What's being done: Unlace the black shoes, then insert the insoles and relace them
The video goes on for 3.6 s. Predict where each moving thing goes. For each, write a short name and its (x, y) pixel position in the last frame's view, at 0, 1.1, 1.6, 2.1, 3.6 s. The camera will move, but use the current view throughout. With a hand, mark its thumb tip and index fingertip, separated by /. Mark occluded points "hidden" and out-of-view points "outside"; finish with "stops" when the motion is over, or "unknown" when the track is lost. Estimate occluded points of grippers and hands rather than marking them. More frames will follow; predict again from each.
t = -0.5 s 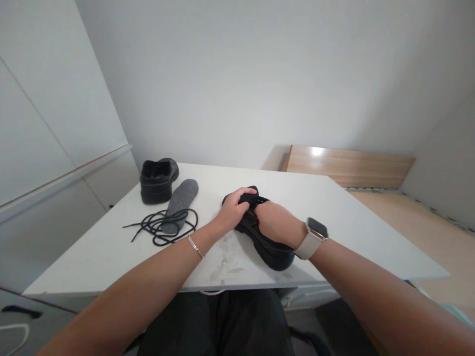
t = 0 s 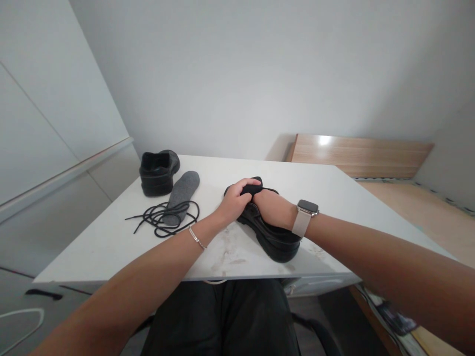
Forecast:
black leather shoe: (266, 229) (265, 231) (260, 231) (256, 231) (257, 221)
black shoelace: (160, 217) (160, 217) (160, 217) (160, 217) (233, 199)
left hand: (248, 198)/(261, 185) (247, 198)/(262, 184) (254, 191)/(267, 183) (238, 190)/(248, 189) (222, 205)/(225, 202)

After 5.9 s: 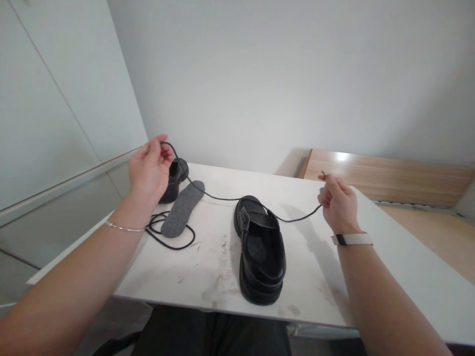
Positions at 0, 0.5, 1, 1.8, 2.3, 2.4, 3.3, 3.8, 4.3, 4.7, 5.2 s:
black shoelace: (241, 199) (245, 200) (250, 202) (250, 202) (257, 203) (258, 202) (259, 202) (261, 203) (256, 207) (255, 205) (254, 209)
left hand: (163, 137)/(167, 140) (228, 191)/(227, 197) (235, 208)/(242, 209) (241, 211)/(242, 211) (243, 211)/(245, 207) (243, 211)/(247, 207) (247, 209)/(246, 209) (247, 212)/(253, 213) (241, 213)/(244, 215) (252, 197)/(253, 202) (261, 197)/(252, 188)
right hand: (316, 177)/(312, 183) (273, 212)/(275, 216) (272, 212)/(275, 217) (272, 214)/(274, 216) (272, 217)/(274, 217) (273, 217)/(273, 218) (270, 212)/(269, 214) (273, 213)/(266, 215) (269, 216)/(264, 219) (258, 198)/(255, 202) (260, 195)/(258, 195)

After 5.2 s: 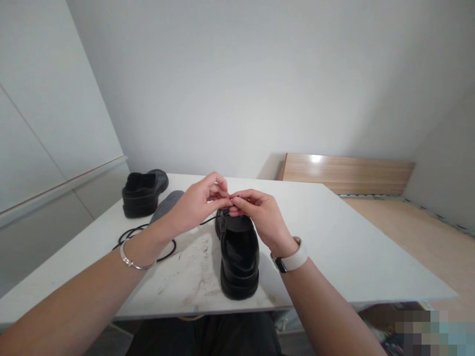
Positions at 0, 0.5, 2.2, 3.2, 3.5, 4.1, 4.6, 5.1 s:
black shoelace: (226, 211) (226, 212) (210, 171) (228, 153) (221, 145) (222, 195) (234, 213) (234, 213)
left hand: (233, 199)/(225, 192) (214, 216)/(216, 217) unknown
right hand: (230, 198)/(230, 198) (231, 204)/(234, 204) outside unknown

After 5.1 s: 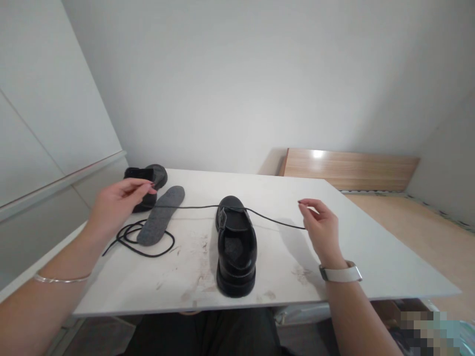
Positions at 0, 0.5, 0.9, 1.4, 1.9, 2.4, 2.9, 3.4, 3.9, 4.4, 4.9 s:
black leather shoe: (237, 246) (237, 246) (237, 246) (237, 246) (237, 246) (237, 246) (235, 246) (233, 249) (233, 248) (228, 254) (228, 254)
left hand: (154, 187)/(154, 186) (217, 217)/(219, 221) (218, 218)/(218, 221) (218, 216)/(219, 219) (219, 213)/(220, 214) (224, 218)/(223, 214) (211, 218)/(225, 206) (219, 219)/(224, 219) (220, 212)/(220, 219) (221, 205)/(217, 210) (180, 128)/(174, 129)
right hand: (299, 205)/(299, 204) (251, 214)/(248, 216) (250, 214)/(249, 217) (251, 213)/(247, 216) (251, 215)/(244, 217) (252, 213)/(242, 214) (257, 220)/(244, 207) (251, 219)/(242, 217) (250, 216)/(244, 218) (246, 217)/(243, 218) (320, 138)/(324, 143)

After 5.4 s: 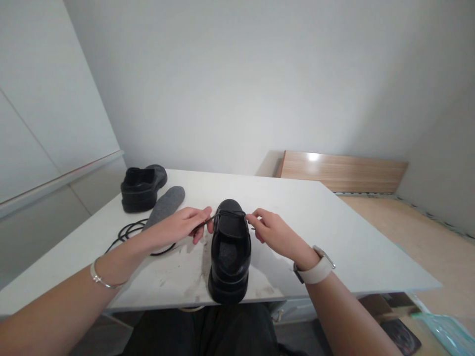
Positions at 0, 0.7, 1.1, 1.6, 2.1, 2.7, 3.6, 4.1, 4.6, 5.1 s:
black shoelace: (231, 214) (231, 212) (231, 212) (250, 213) (264, 225) (231, 192) (231, 213) stops
left hand: (217, 212)/(211, 234) (214, 218)/(203, 234) (214, 211)/(206, 221) (253, 205)/(258, 210) (272, 235)/(269, 242) (259, 224)/(263, 232) (203, 203)/(205, 203) (214, 220)/(216, 223) stops
right hand: (247, 215)/(250, 227) (248, 239)/(262, 255) (248, 230)/(252, 237) (265, 160)/(235, 150) (244, 201)/(236, 197) (268, 176)/(267, 182) (272, 214)/(271, 214) (253, 222)/(248, 225) (251, 221)/(243, 224) (251, 222)/(243, 225)

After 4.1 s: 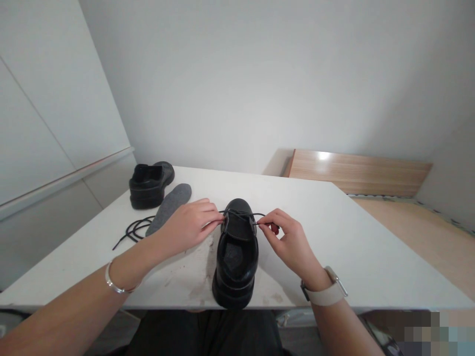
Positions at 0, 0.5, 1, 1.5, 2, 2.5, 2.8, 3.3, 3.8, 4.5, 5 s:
black shoelace: (239, 214) (239, 213) (239, 213) (239, 212) (238, 214) (242, 212) (238, 212) (235, 215) (236, 217) (236, 223) (235, 223)
left hand: (220, 221)/(223, 224) (223, 216)/(225, 218) (222, 218)/(225, 221) (231, 228)/(231, 217) (221, 224)/(232, 217) (228, 216)/(230, 222) (231, 182)/(231, 186) (243, 194)/(241, 193) (238, 206)/(237, 200) (229, 196)/(229, 199) (195, 185)/(197, 189)
right hand: (261, 224)/(257, 227) (260, 223)/(251, 226) (259, 224)/(250, 226) (255, 228)/(248, 221) (257, 231)/(244, 222) (251, 225)/(245, 227) (253, 202)/(247, 206) (240, 194)/(236, 195) (240, 204)/(242, 189) (261, 194)/(256, 185) (282, 197)/(272, 197)

